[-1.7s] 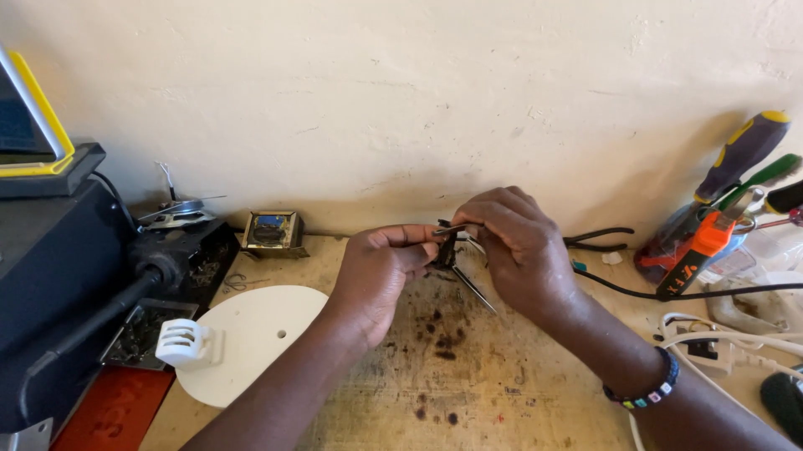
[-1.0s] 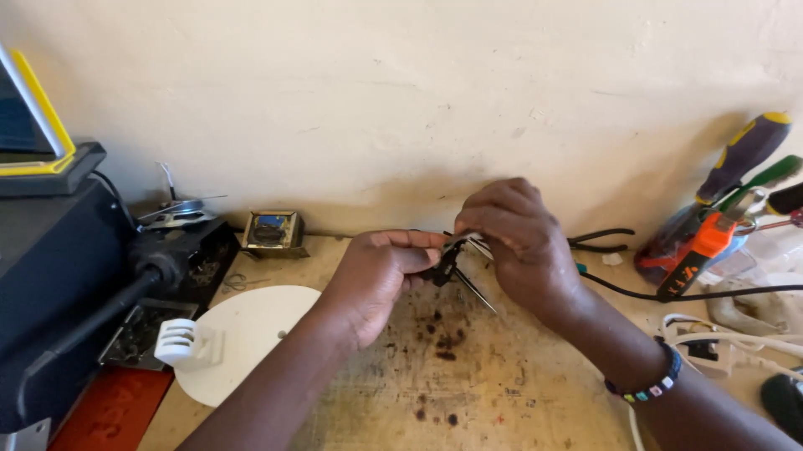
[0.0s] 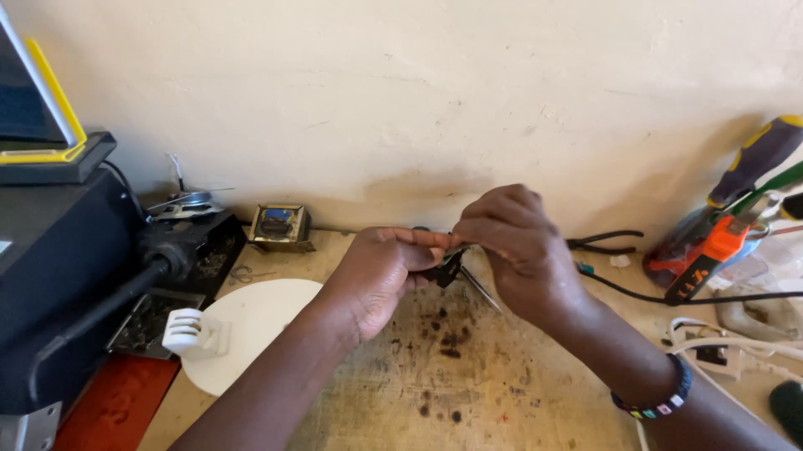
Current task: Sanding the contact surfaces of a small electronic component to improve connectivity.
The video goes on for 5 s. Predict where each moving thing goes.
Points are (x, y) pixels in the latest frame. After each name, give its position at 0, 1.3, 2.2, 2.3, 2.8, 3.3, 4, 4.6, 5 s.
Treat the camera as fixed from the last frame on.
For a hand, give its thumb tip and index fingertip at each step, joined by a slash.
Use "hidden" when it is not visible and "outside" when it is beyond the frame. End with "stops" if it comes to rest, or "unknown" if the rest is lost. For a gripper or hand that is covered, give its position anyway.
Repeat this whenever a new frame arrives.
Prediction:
right hand: (473, 228)/(452, 241) (480, 225)/(453, 233) (473, 232)/(444, 243) (471, 232)/(441, 244) (465, 235)/(440, 252) (467, 231)/(439, 244) (467, 236)/(438, 251) (481, 222)/(454, 235) (477, 229)/(442, 245)

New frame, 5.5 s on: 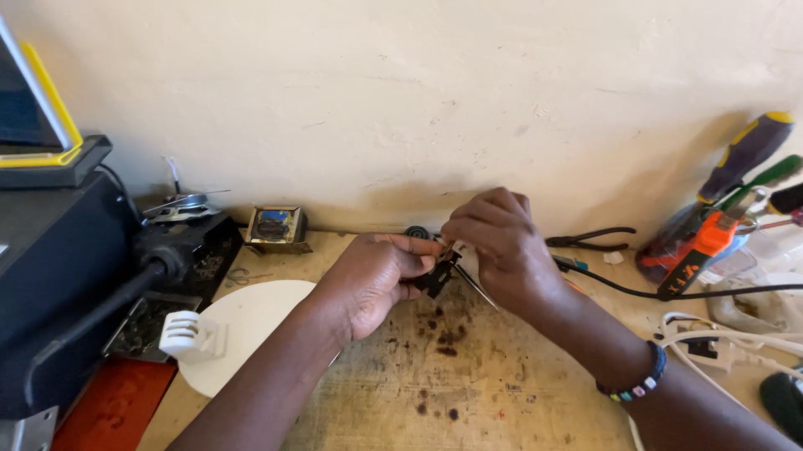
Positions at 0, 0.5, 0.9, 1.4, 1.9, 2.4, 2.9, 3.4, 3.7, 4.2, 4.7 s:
small black switch component: (435, 274) (437, 274) (444, 261) (450, 239) (445, 231) (445, 234) (438, 229) stops
green-backed sandpaper piece: (455, 246) (459, 244) (484, 208) (491, 204) (483, 209) (483, 209) (483, 211) (481, 213) (475, 220) stops
left hand: (432, 264)/(440, 248) (432, 265)/(440, 247) (437, 261)/(448, 243) (440, 245)/(452, 220) (435, 221)/(445, 210) (444, 232)/(448, 218) (434, 224)/(436, 208) (423, 205)/(432, 192) (434, 216)/(438, 197) (433, 220)/(436, 199) (435, 225)/(438, 203)
right hand: (482, 226)/(439, 240) (477, 219)/(446, 236) (509, 204)/(482, 205) (508, 206)/(492, 190) (496, 214)/(484, 192) (493, 217)/(482, 192) (492, 217)/(481, 191) (484, 223)/(473, 186) (477, 231)/(464, 193) stops

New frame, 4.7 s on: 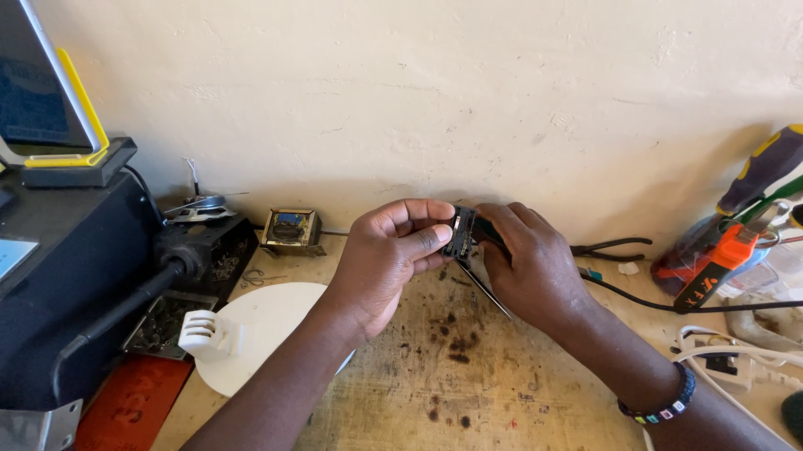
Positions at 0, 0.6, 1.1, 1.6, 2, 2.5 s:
small black switch component: (458, 233) (460, 234) (440, 240) (431, 291) (434, 308) (434, 308)
green-backed sandpaper piece: (487, 231) (493, 226) (503, 230) (520, 302) stops
left hand: (449, 232)/(452, 211) (450, 231)/(453, 212) (429, 235)/(436, 216) (431, 274)/(452, 265) (445, 264)/(452, 266) (455, 223)/(456, 232)
right hand: (488, 244)/(478, 207) (485, 237)/(475, 199) (491, 243)/(481, 208) (489, 249)/(487, 244) (477, 243)/(468, 245) (476, 218)/(449, 221)

